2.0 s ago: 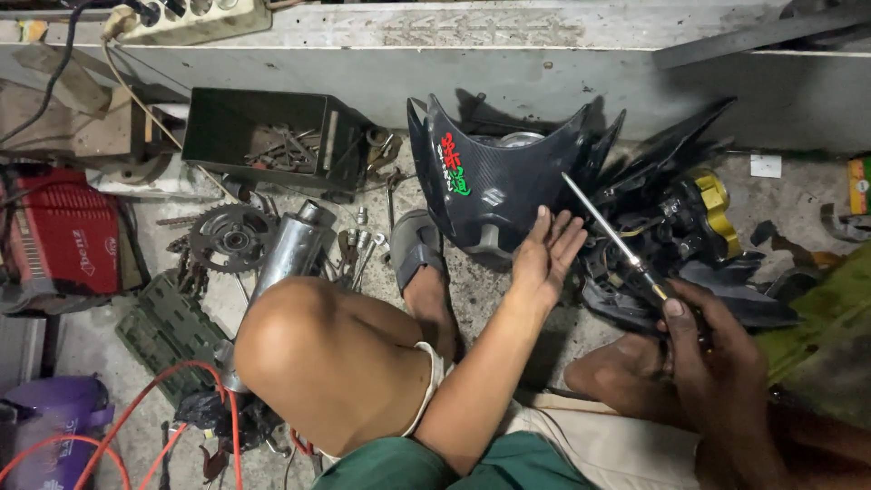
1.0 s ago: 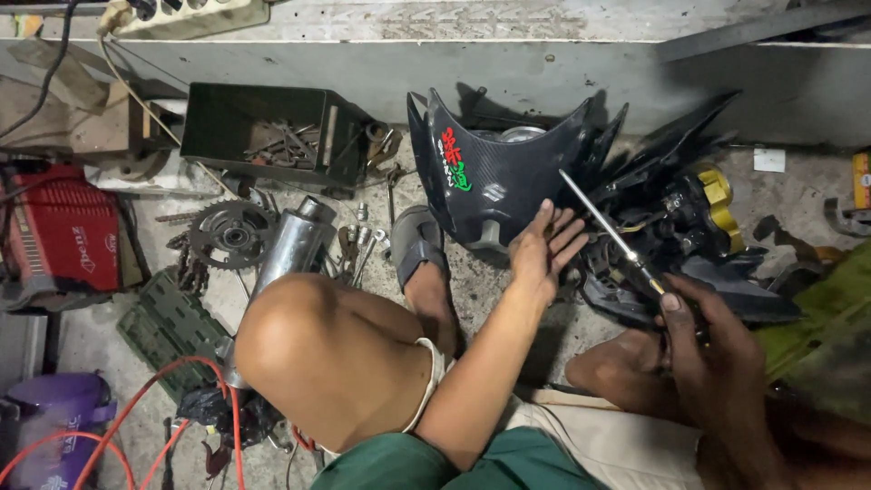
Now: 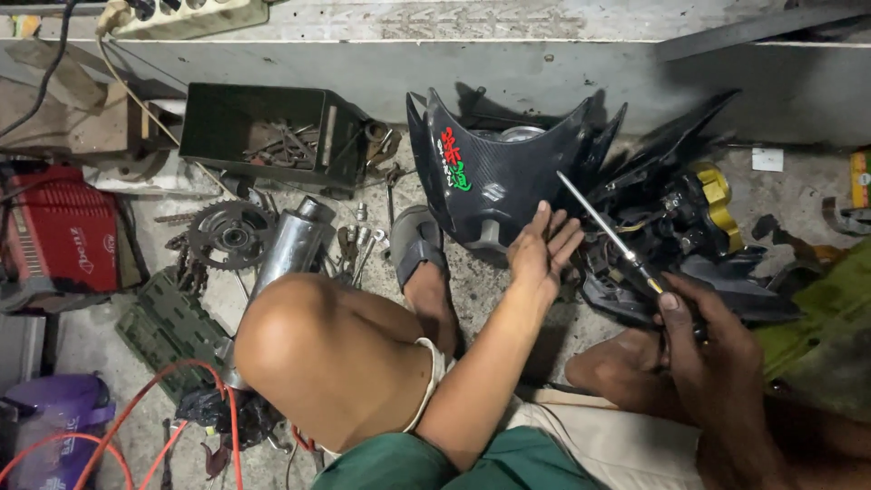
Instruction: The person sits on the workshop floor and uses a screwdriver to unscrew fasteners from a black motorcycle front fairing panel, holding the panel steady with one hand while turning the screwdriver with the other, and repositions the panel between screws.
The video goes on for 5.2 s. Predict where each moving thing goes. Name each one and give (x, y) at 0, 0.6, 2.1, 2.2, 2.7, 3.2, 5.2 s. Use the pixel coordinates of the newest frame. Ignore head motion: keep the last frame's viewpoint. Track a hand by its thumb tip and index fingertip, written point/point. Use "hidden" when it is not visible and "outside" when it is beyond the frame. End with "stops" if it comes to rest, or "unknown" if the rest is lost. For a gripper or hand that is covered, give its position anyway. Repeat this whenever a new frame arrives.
long screwdriver with dark handle: (638, 267) (636, 268) (635, 269) (635, 268) (637, 269) (652, 259) (667, 95)
small metal screw: hidden hidden (554, 218) (555, 216) (552, 213) (571, 211) (631, 80)
left hand: (540, 210)/(553, 212) (536, 213)/(544, 210) (539, 215)/(548, 212) (541, 216)/(551, 212) (541, 217)/(551, 209) (567, 219)/(576, 208) outside
right hand: (665, 311)/(668, 282) (662, 313)/(663, 283) (666, 306)/(670, 282) (666, 306)/(669, 280) (668, 307)/(672, 282) (683, 301)/(693, 278) (631, 85)/(639, 73)

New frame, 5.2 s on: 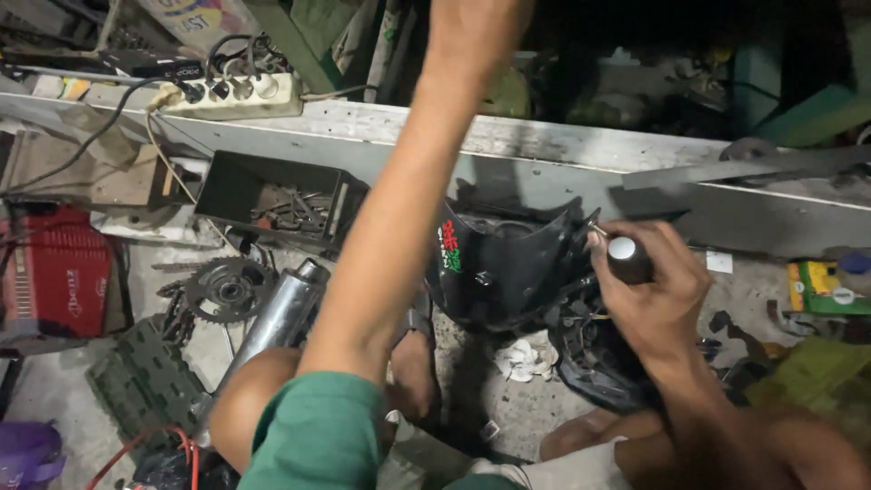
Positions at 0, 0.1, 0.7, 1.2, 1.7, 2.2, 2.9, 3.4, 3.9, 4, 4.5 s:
long screwdriver with dark handle: (621, 250) (619, 251) (558, 245) (499, 162) (510, 178) (648, 253) (644, 299) (638, 298) stops
black fairing panel with red-green sticker: (504, 264) (504, 264) (504, 264) (504, 264) (504, 264) (486, 260) stops
round green lid: hidden hidden (455, 137) (433, 132) stops
small metal screw: (593, 234) (591, 235) (530, 237) (448, 127) hidden hidden hidden hidden hidden hidden hidden
left hand: outside outside (432, 116)/(424, 110) (410, 118)/(408, 118) (372, 121)/(366, 111) (537, 231)/(530, 203) (546, 250)/(540, 236) (547, 248)/(539, 239) (549, 250)/(539, 234) stops
right hand: (593, 236)/(599, 232) (592, 237)/(597, 232) (537, 246)/(544, 227) (458, 124)/(469, 125) (467, 136)/(484, 135) (639, 252)/(656, 246) (665, 335)/(676, 298) (659, 331)/(662, 300) stops

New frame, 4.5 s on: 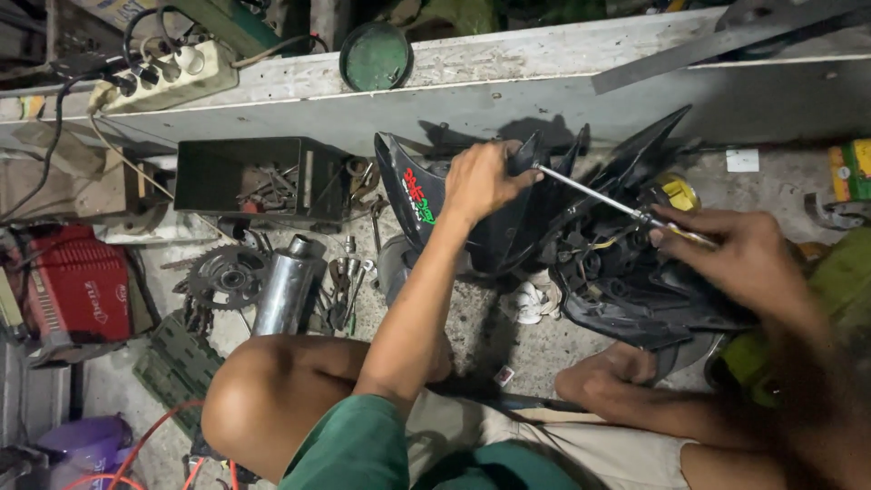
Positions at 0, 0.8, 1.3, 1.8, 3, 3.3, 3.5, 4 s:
right hand: (664, 247)/(662, 214) (660, 257)/(654, 223) (650, 237)/(640, 209) (665, 218)/(675, 233) (679, 212)/(669, 241) (671, 239)/(681, 224) (669, 234)/(691, 206) (691, 240)/(697, 218)

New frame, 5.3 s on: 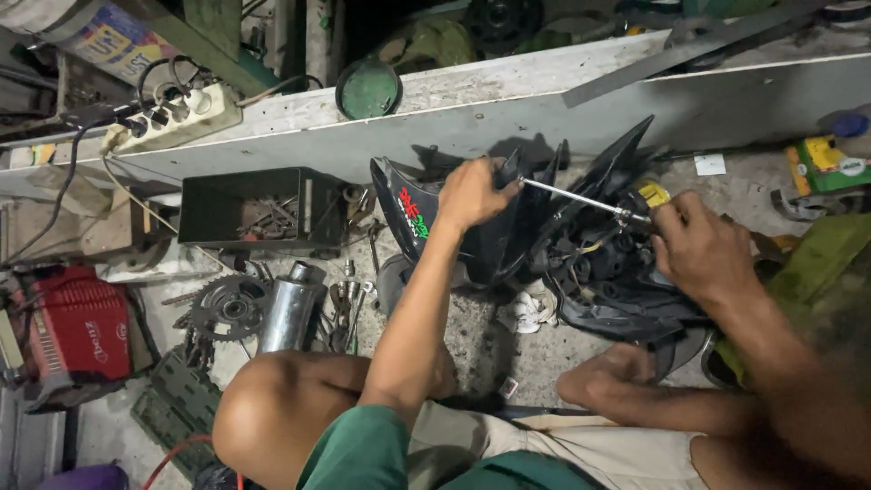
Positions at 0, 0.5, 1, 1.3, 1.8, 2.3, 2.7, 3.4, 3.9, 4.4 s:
long screwdriver with dark handle: (618, 212) (616, 215) (618, 207) (617, 206) (615, 219) (617, 206) (618, 211) (610, 192) (603, 177) (625, 199)
black fairing panel with red-green sticker: (465, 223) (465, 222) (466, 222) (464, 224) (464, 221) (464, 222) (464, 224) (344, 188) (452, 231) (468, 226)
left hand: (511, 190)/(501, 182) (510, 190)/(503, 180) (511, 188)/(501, 184) (508, 189)/(499, 185) (509, 187)/(501, 183) (509, 187)/(504, 179) (508, 188)/(499, 179) (408, 130)/(387, 123) (504, 188)/(485, 177) (518, 183)/(509, 170)
right hand: (665, 236)/(671, 212) (666, 209)/(646, 246) (685, 197)/(653, 222) (661, 230)/(661, 208) (654, 236)/(649, 237) (688, 220)/(679, 206) (672, 227)/(685, 207) (603, 184)/(605, 173) (643, 205)/(644, 172) (661, 224)/(669, 214)

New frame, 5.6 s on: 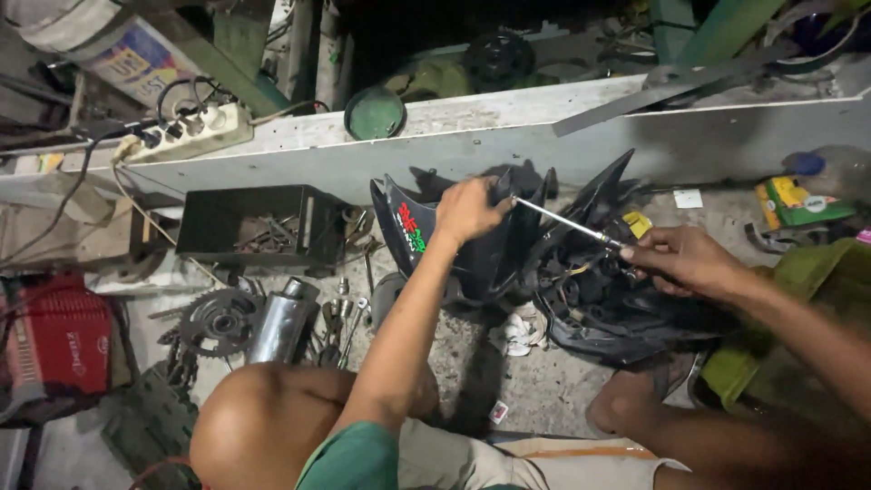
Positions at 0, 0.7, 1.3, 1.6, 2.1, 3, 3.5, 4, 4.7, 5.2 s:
long screwdriver with dark handle: (599, 237) (606, 219) (598, 230) (597, 228) (598, 229) (599, 227) (602, 223) (602, 224) (577, 233) (589, 221)
right hand: (631, 256)/(638, 261) (641, 247)/(637, 237) (629, 244)/(629, 261) (634, 262)/(640, 236) (636, 262)/(644, 242) (632, 255)/(644, 238) (640, 237)/(643, 246) (639, 250)/(648, 219) (613, 254)/(616, 262) (637, 243)/(632, 219)

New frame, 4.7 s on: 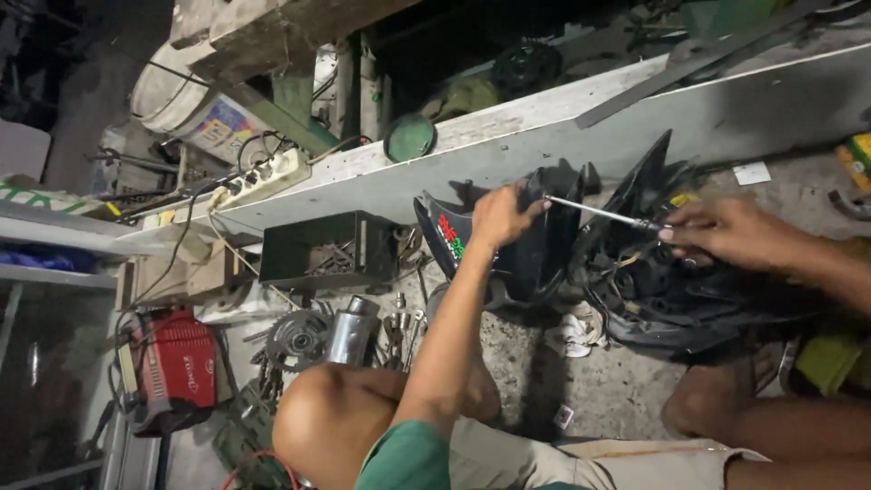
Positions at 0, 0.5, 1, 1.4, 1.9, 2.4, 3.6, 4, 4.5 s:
long screwdriver with dark handle: (630, 220) (641, 207) (641, 202) (642, 218) (642, 199) (643, 203) (630, 215) (634, 208) (631, 223)
right hand: (672, 238)/(677, 246) (697, 224)/(688, 199) (679, 217)/(681, 198) (662, 222)/(666, 249) (681, 216)/(676, 188) (668, 222)/(675, 202) (657, 233)/(664, 225) (672, 229)/(665, 210) (664, 247)/(671, 227)

